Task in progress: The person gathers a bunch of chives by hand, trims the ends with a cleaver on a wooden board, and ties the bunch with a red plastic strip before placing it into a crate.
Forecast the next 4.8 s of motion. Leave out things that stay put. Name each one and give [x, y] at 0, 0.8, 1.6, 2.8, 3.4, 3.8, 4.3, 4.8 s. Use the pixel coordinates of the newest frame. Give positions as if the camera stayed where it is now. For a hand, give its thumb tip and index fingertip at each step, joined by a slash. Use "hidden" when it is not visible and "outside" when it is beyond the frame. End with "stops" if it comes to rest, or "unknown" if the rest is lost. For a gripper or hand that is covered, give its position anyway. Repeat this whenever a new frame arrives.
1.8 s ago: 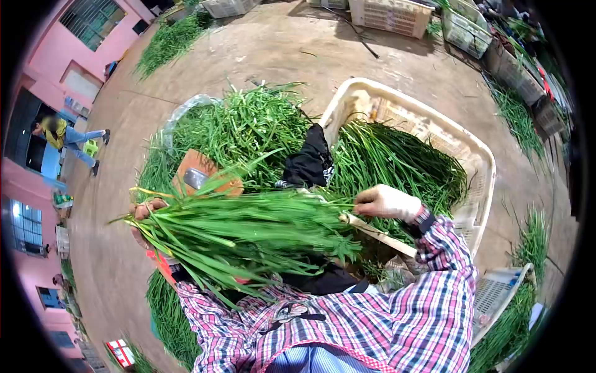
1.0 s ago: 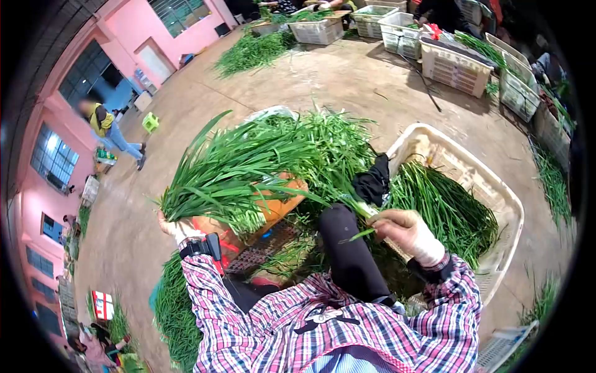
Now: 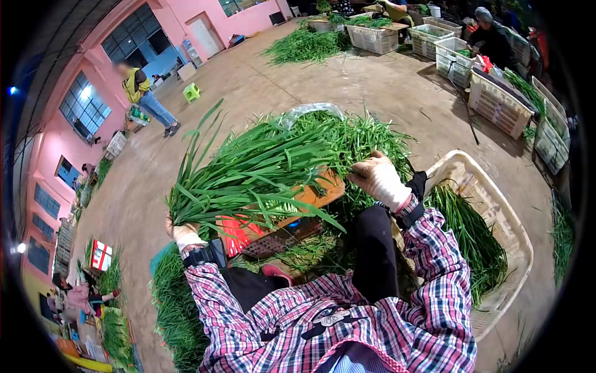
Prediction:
bunch of green chives: [247, 177] [256, 191] [261, 209] [217, 206] [248, 229] [288, 223] [316, 208] [293, 135]
left hand: [166, 210]/[174, 199] [180, 213]/[191, 202] [183, 225]/[196, 214] [156, 231]/[162, 223] [203, 248]/[193, 233] [222, 267]/[227, 241] [291, 231]/[290, 203] [293, 188]/[272, 151]
right hand: [351, 178]/[356, 174] [302, 207]/[295, 194] [258, 238]/[253, 229] [255, 277]/[248, 255] [286, 208]/[258, 208] [308, 197]/[293, 192] [323, 194]/[312, 196] [286, 160]/[289, 153]

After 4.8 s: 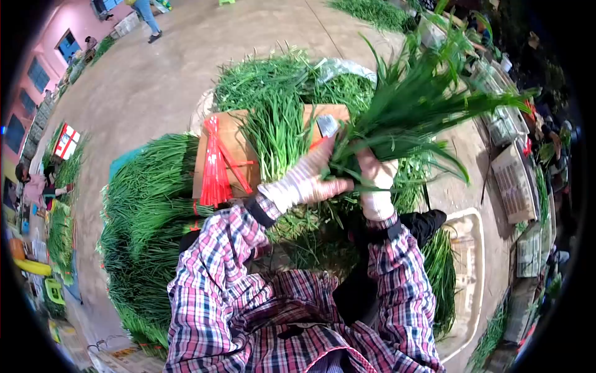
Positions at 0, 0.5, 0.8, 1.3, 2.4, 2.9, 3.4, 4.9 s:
bunch of green chives: [386, 121] [346, 114] [325, 121] [245, 204] [171, 225] [188, 228] [183, 206] [194, 195]
left hand: [351, 194]/[346, 123] [328, 156]/[327, 123] [324, 156]/[322, 134] [262, 217]/[268, 195] [99, 200]/[107, 200] [118, 201]/[126, 202] [112, 204]/[121, 195] [123, 207]/[132, 194]
right hand: [355, 145]/[359, 134] [330, 138]/[333, 132] [320, 153]/[321, 135] [263, 250]/[258, 203] [300, 269]/[296, 230] [250, 291]/[247, 279] [331, 293]/[323, 263] [294, 286]/[302, 247]

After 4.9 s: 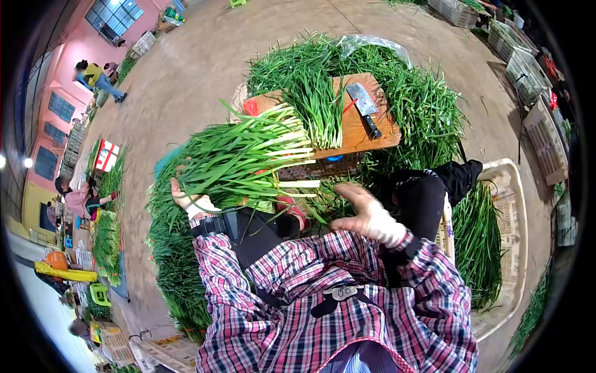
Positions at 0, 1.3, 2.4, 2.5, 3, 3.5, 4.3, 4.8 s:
bunch of green chives: [237, 160] [237, 158] [244, 171] [243, 172] [245, 179] [227, 165] [240, 171] [247, 168]
left hand: [172, 177]/[180, 165] [170, 170]/[178, 157] [166, 157]/[171, 148] [166, 157]/[168, 150] [164, 149]/[165, 141] [157, 147]/[164, 139] [172, 146]/[182, 138] [181, 146]/[191, 139]
right hand: [334, 226]/[339, 189] [289, 186]/[277, 185] [341, 211]/[336, 221] [356, 222]/[354, 231] [318, 174]/[309, 151] [354, 201]/[356, 176] [358, 226]/[358, 218] [293, 198]/[297, 183]

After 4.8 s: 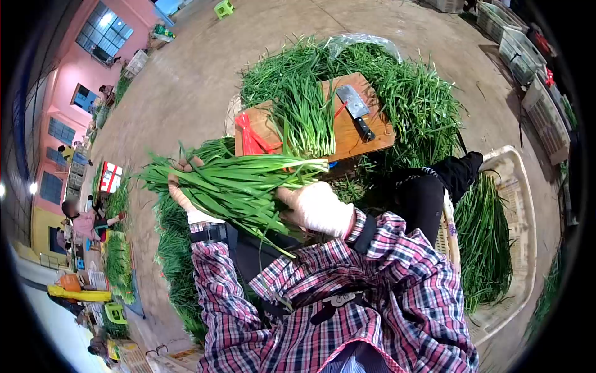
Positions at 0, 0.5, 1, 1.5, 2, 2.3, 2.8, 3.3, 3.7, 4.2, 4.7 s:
bunch of green chives: [237, 188] [250, 194] [232, 195] [237, 198] [242, 200] [232, 197] [215, 203] [221, 220] [213, 214] [214, 218] [216, 222]
left hand: [172, 173]/[180, 165] [191, 164]/[199, 161] [163, 174]/[175, 163] [163, 175]/[168, 169] [167, 169]/[174, 166] [163, 175]/[170, 171] [144, 182]/[152, 177] [131, 177]/[141, 182] [122, 184]/[135, 187] [123, 198]/[139, 201] [123, 205]/[140, 209]
right hand: [283, 215]/[286, 200] [307, 232]/[316, 223] [345, 229]/[348, 200] [288, 200]/[286, 189] [327, 184]/[308, 181] [369, 198]/[352, 204] [356, 225]/[348, 178] [315, 211]/[294, 194] [364, 211]/[362, 200] [292, 221]/[297, 230] [322, 223]/[321, 228]

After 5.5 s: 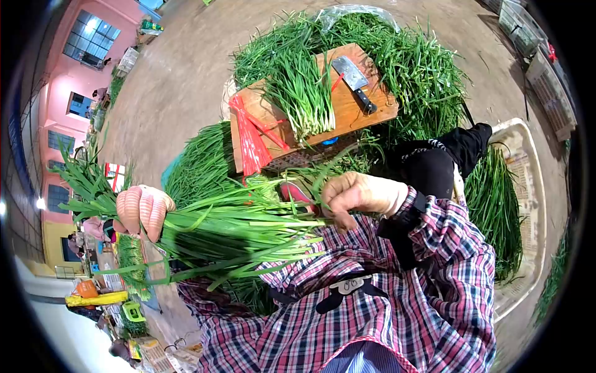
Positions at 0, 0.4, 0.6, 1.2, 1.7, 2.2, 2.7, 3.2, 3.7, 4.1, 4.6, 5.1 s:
bunch of green chives: [207, 231] [203, 235] [207, 236] [209, 242] [212, 192] [212, 188] [209, 176] [218, 172] [217, 172] [213, 173] [208, 176] [224, 171]
left hand: [110, 226]/[131, 233] [114, 237]/[128, 240] [112, 241]/[130, 244] [110, 239]/[127, 239] [123, 184]/[133, 182] [133, 166]/[145, 160] [136, 160]/[145, 156] [139, 168]/[147, 161] [150, 183]/[155, 176] [144, 184]/[151, 174] [134, 188]/[144, 178] [148, 178]/[153, 169]
right hand: [331, 208]/[331, 215] [359, 209]/[357, 196] [311, 205]/[311, 198] [325, 189]/[311, 140] [354, 200]/[350, 191] [277, 193]/[273, 173] [375, 204]/[372, 190] [284, 202]/[270, 190] [307, 221]/[299, 216] [322, 202]/[316, 183] [280, 175]/[280, 182] [295, 188]/[281, 202]

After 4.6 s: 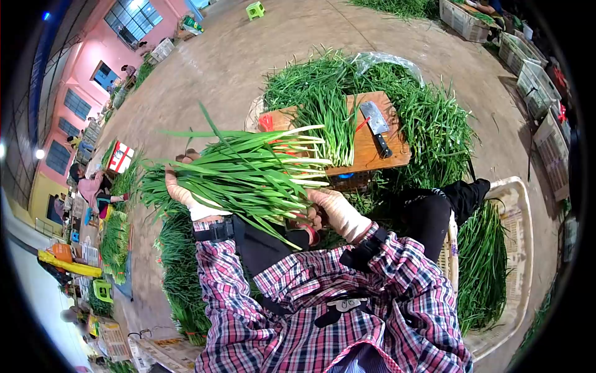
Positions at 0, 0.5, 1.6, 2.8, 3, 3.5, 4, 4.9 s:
bunch of green chives: [242, 177] [252, 178] [251, 181] [241, 189] [237, 185] [246, 178] [294, 173] [368, 179]
left hand: [168, 167]/[182, 161] [179, 164]/[187, 157] [176, 168]/[186, 160] [163, 160]/[174, 158] [162, 162]/[172, 157] [185, 134]/[201, 135] [280, 108]/[296, 117] [300, 144]/[305, 139]
right hand: [308, 192]/[305, 198] [323, 202]/[308, 213] [311, 196]/[317, 167] [344, 219]/[339, 221] [374, 232]/[372, 222] [369, 204]/[367, 163] [321, 205]/[310, 142] [383, 157]/[360, 155]

